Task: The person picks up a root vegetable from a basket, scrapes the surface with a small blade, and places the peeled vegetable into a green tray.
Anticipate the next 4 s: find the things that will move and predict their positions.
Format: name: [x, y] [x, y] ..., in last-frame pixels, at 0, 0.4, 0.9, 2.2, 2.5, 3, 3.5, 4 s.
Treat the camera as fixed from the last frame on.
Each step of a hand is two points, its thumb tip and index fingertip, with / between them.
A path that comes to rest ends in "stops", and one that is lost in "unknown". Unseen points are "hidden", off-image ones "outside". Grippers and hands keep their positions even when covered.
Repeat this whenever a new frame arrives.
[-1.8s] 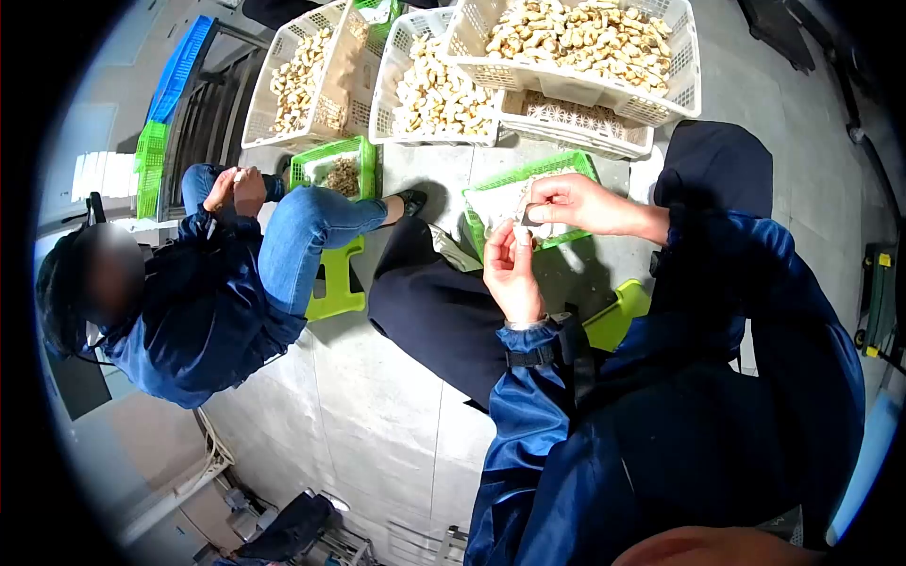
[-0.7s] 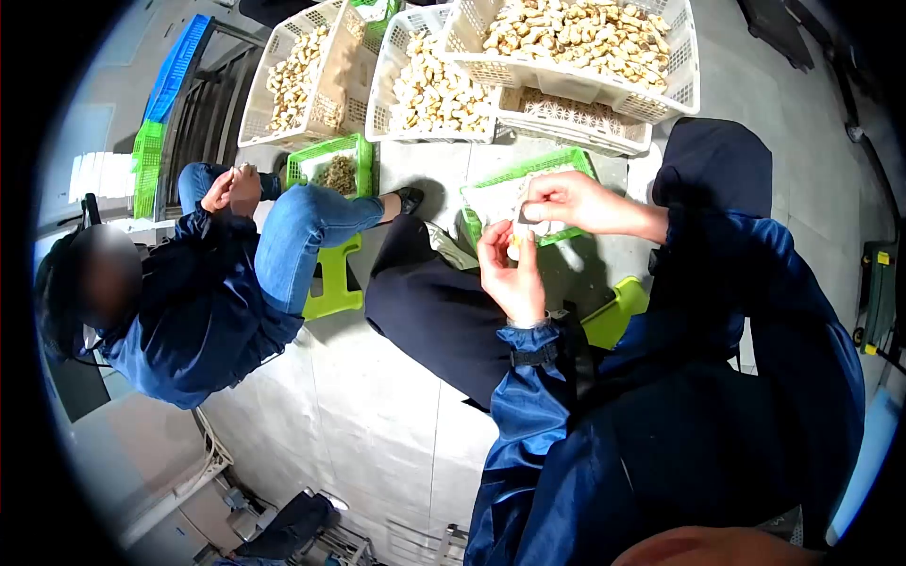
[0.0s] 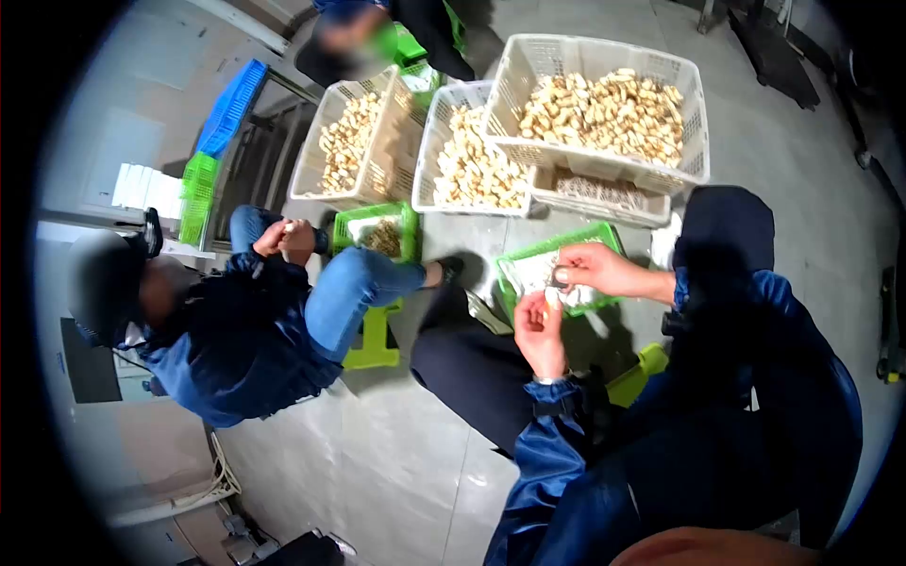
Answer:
small metal blade: [559, 277] [561, 271] [561, 277] [560, 273] [560, 272] [561, 275] [560, 276] [569, 261]
right hand: [558, 273]/[564, 275] [561, 262]/[567, 269] [560, 270]/[569, 275] [560, 271]/[567, 275] [560, 267]/[569, 273] [560, 273]/[564, 276] [560, 267]/[569, 276] [578, 257]/[585, 255]

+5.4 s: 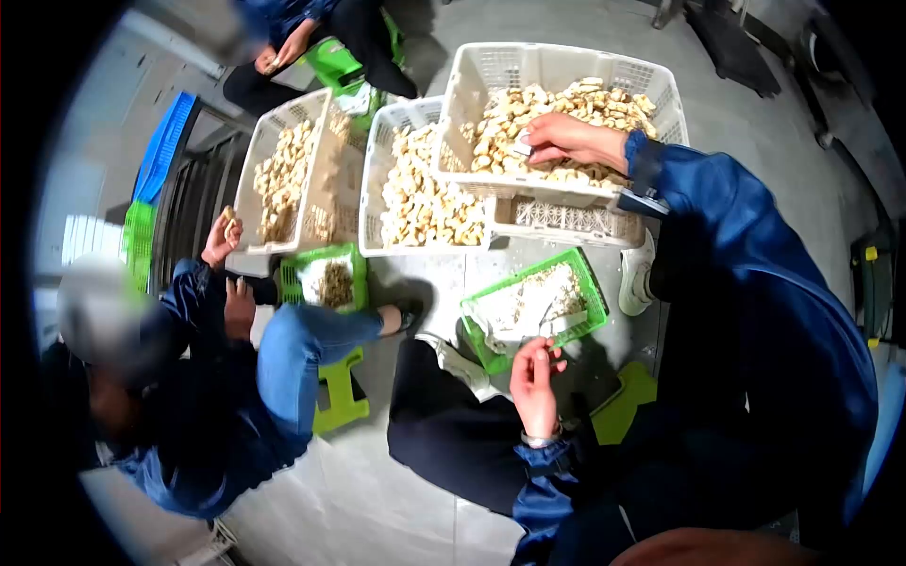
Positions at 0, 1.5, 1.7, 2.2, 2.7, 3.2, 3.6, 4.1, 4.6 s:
small metal blade: [521, 149] [543, 343] [544, 350] [548, 353] [550, 346] [546, 355] [547, 350] [545, 341] [542, 361]
left hand: [538, 347]/[542, 335] [529, 367]/[527, 343] [532, 368]/[525, 344] [541, 369]/[529, 347] [548, 367]/[533, 348] [546, 365]/[526, 350] [547, 365]/[525, 353] [544, 363]/[532, 340] [538, 365]/[527, 350]
right hand: [519, 133]/[529, 137] [545, 339]/[550, 344] [544, 344]/[545, 345] [548, 343]/[557, 347] [550, 347]/[559, 348] [551, 355]/[549, 351] [547, 350]/[550, 348] [547, 337]/[553, 337] [550, 359]/[545, 353]

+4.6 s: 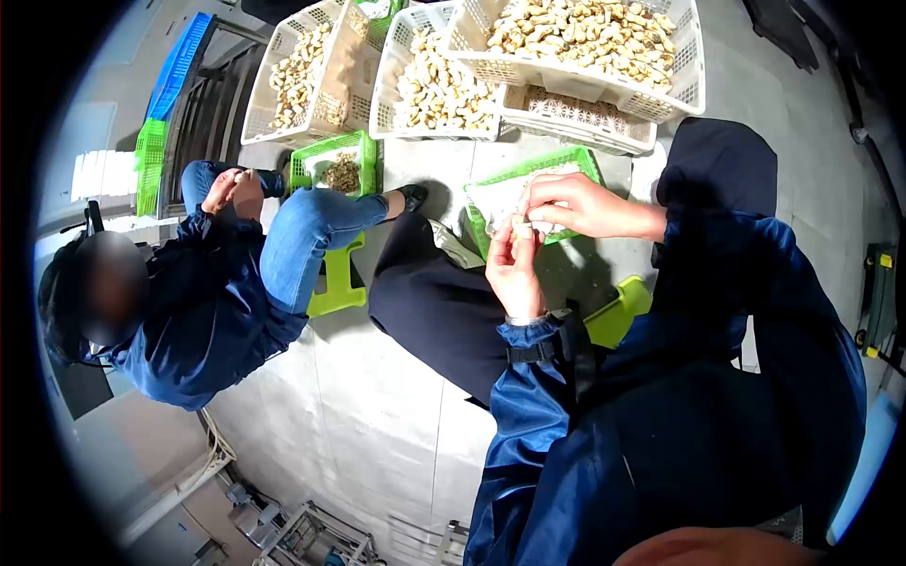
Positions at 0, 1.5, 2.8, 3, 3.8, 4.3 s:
small metal blade: [528, 215] [527, 212] [532, 215] [533, 206] stops
right hand: [536, 213]/[532, 208] [533, 209]/[531, 204] [533, 209]/[537, 208] [534, 201]/[539, 202] stops

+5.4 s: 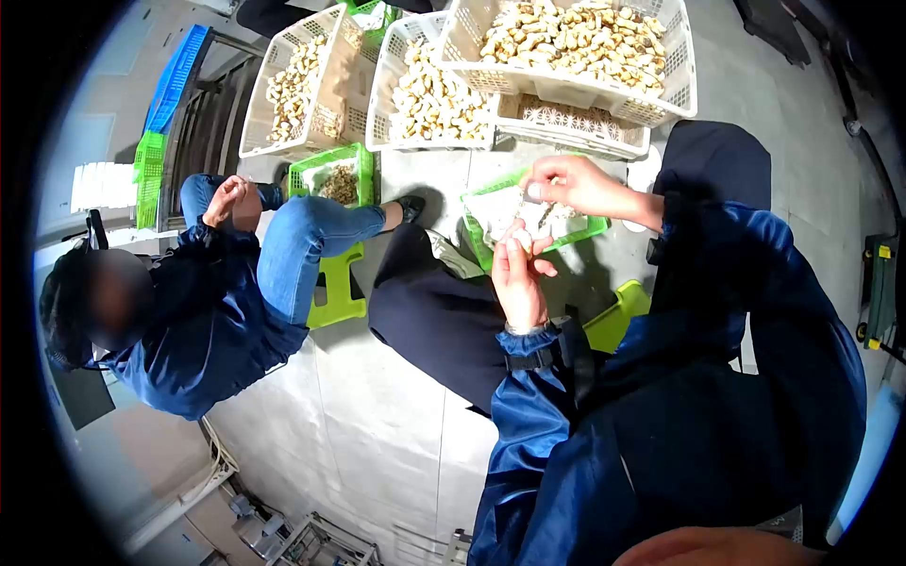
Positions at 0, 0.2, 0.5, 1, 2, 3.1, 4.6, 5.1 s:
small metal blade: [532, 192] [532, 204] [523, 241] [476, 52] [524, 190] [530, 218] [530, 211] [524, 222]
curved knobby pale root vegetable: hidden hidden hidden hidden [512, 215] [514, 237] stops
left hand: [509, 236]/[519, 218] [498, 240]/[509, 220] [503, 241]/[506, 219] [518, 235]/[515, 225] [509, 225]/[501, 202] [510, 240]/[511, 222] [518, 237]/[500, 220] [497, 243]/[498, 228]
right hand: [532, 191]/[535, 191] [534, 202]/[535, 193] [523, 232]/[533, 240] [472, 50]/[477, 54] [525, 180]/[533, 187] [532, 210]/[534, 211] [530, 204]/[539, 210] [528, 217]/[528, 216]

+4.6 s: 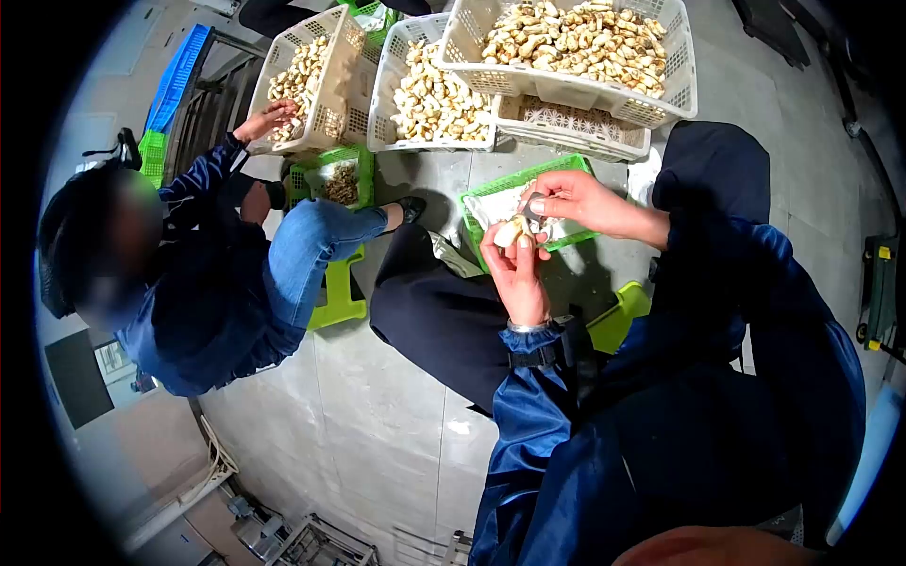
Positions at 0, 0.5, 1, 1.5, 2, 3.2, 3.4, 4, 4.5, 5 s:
small metal blade: [534, 208] [528, 219] [533, 205] [540, 220] [543, 202] [538, 226] [536, 228] [537, 213] stops
curved knobby pale root vegetable: [512, 232] [514, 237] [521, 235] [531, 247] [534, 238] [522, 241] stops
left hand: [522, 233]/[504, 218] [501, 239]/[502, 225] [522, 242]/[508, 222] [549, 249]/[516, 229] [558, 243]/[518, 218] [530, 237]/[515, 224] [532, 238]/[513, 226] [534, 236]/[515, 226] [528, 240]/[508, 230] [522, 245]/[509, 230]
right hand: [534, 201]/[543, 207] [532, 213]/[532, 213] [536, 207]/[536, 209] [541, 218]/[546, 218] [540, 201]/[552, 206] [544, 223]/[541, 217] [543, 224]/[539, 216] [536, 209]/[542, 209] stops

